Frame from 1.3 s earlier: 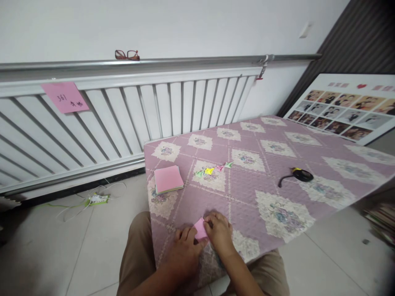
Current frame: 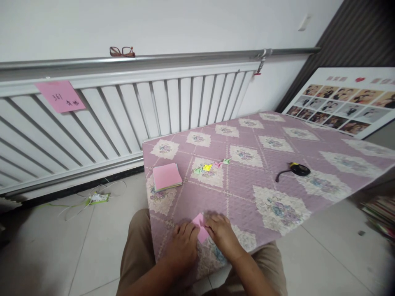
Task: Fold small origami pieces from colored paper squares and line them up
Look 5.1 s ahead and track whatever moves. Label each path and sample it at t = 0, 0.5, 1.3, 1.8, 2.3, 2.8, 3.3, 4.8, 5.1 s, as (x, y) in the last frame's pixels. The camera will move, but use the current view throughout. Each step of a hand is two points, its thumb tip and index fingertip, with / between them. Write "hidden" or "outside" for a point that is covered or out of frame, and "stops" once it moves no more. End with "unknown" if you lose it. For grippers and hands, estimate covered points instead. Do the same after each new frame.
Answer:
left hand: (195, 242)/(201, 228) (192, 245)/(202, 227) (194, 245)/(203, 230) (194, 245)/(203, 231) (195, 244)/(203, 230) (197, 243)/(204, 229) (194, 243)/(202, 229) (192, 227)/(193, 220) (192, 228)/(194, 220)
right hand: (207, 226)/(205, 228) (208, 231)/(205, 231) (209, 234)/(203, 231) (211, 233)/(204, 227) (210, 233)/(204, 229) (209, 236)/(203, 227) (211, 236)/(208, 227) (208, 228)/(207, 222) (208, 229)/(208, 223)

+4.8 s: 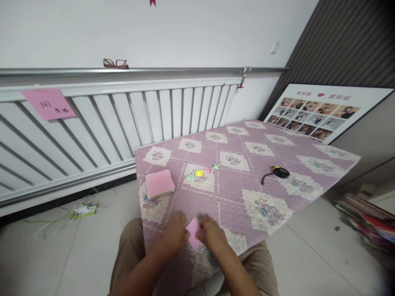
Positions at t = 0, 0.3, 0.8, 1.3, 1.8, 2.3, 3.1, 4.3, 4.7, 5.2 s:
left hand: (186, 233)/(187, 226) (186, 234)/(187, 226) (187, 235)/(190, 229) (186, 231)/(187, 234) (186, 240)/(184, 242) (183, 244)/(185, 246) (183, 240)/(182, 243) (181, 237)/(180, 241) (181, 237)/(180, 240) (182, 238)/(181, 238)
right hand: (201, 233)/(200, 227) (201, 234)/(201, 228) (201, 234)/(201, 229) (198, 232)/(198, 233) (195, 236)/(195, 241) (200, 245)/(195, 244) (193, 240)/(190, 236) (192, 236)/(191, 235) stops

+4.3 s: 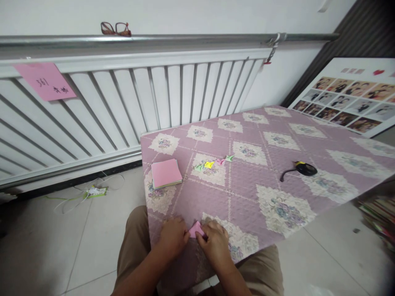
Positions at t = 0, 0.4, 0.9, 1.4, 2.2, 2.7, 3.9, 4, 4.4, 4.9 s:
left hand: (187, 231)/(185, 235) (187, 231)/(185, 233) (188, 232)/(187, 232) (193, 240)/(194, 237) (193, 242)/(200, 236) (194, 243)/(200, 237) (194, 242)/(200, 237) (193, 241)/(200, 237) (189, 235)/(198, 232) (184, 232)/(195, 230)
right hand: (199, 231)/(198, 230) (199, 231)/(198, 230) (199, 232)/(199, 232) (203, 231)/(207, 236) (208, 233)/(211, 240) (208, 233)/(211, 240) (203, 255)/(200, 238) (206, 255)/(204, 239) (198, 251)/(194, 237) (196, 252)/(193, 237)

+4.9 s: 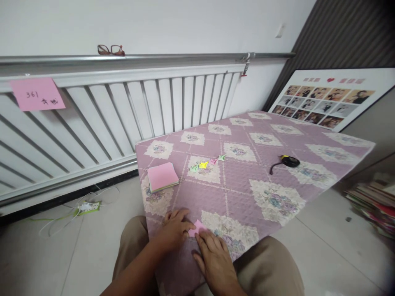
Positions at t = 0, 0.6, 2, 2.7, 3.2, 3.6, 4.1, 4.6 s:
pink folded origami paper: (197, 229) (198, 228) (198, 230) (198, 229) (195, 226) (193, 225) (198, 230) (201, 245)
left hand: (185, 232)/(195, 228) (195, 253)/(199, 235) (192, 248)/(197, 230) (191, 232)/(195, 233) (190, 227)/(195, 229) (186, 224)/(193, 219) (188, 235)/(196, 225) (195, 240)/(206, 233)
right hand: (198, 252)/(194, 236) (204, 249)/(198, 235) (205, 237)/(198, 230) (201, 234)/(196, 226) (198, 226)/(199, 229) (199, 223)/(198, 228) (198, 223)/(204, 231) (201, 234)/(200, 236)

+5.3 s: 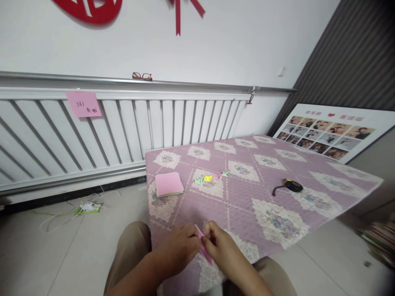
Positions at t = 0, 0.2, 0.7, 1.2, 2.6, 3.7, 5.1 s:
pink folded origami paper: (203, 245) (202, 247) (201, 254) (200, 245) (206, 258) (201, 242) (201, 249)
left hand: (198, 247)/(197, 250) (197, 249)/(201, 254) (196, 254)/(200, 262) (193, 253)/(200, 252) (200, 261)/(197, 263) (203, 256)/(204, 254) (194, 257)/(194, 266)
right hand: (206, 237)/(208, 240) (207, 242)/(205, 246) (207, 261)/(200, 265) (208, 259)/(197, 255) (209, 275)/(202, 272) (204, 245)/(209, 256) (206, 235)/(209, 248)

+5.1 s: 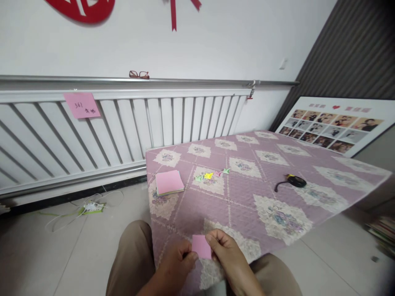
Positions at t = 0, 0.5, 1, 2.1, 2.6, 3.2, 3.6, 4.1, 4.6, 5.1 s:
pink folded origami paper: (201, 247) (199, 245) (198, 238) (196, 237) (196, 240) stops
left hand: (195, 255)/(194, 263) (192, 256)/(194, 265) (199, 262)/(202, 242) (199, 273)/(197, 248) (195, 280)/(198, 249) (192, 235)/(194, 233) (192, 236)/(194, 233) (193, 238)/(192, 238) (193, 236)/(194, 239) (191, 238)/(191, 242)
right hand: (206, 232)/(209, 245) (201, 230)/(203, 240) (199, 228)/(199, 233) (195, 275)/(197, 239) (204, 246)/(201, 236) (203, 239)/(200, 234) (204, 237)/(204, 240) (204, 239)/(203, 242) (203, 238)/(202, 243) (204, 239)/(202, 245)

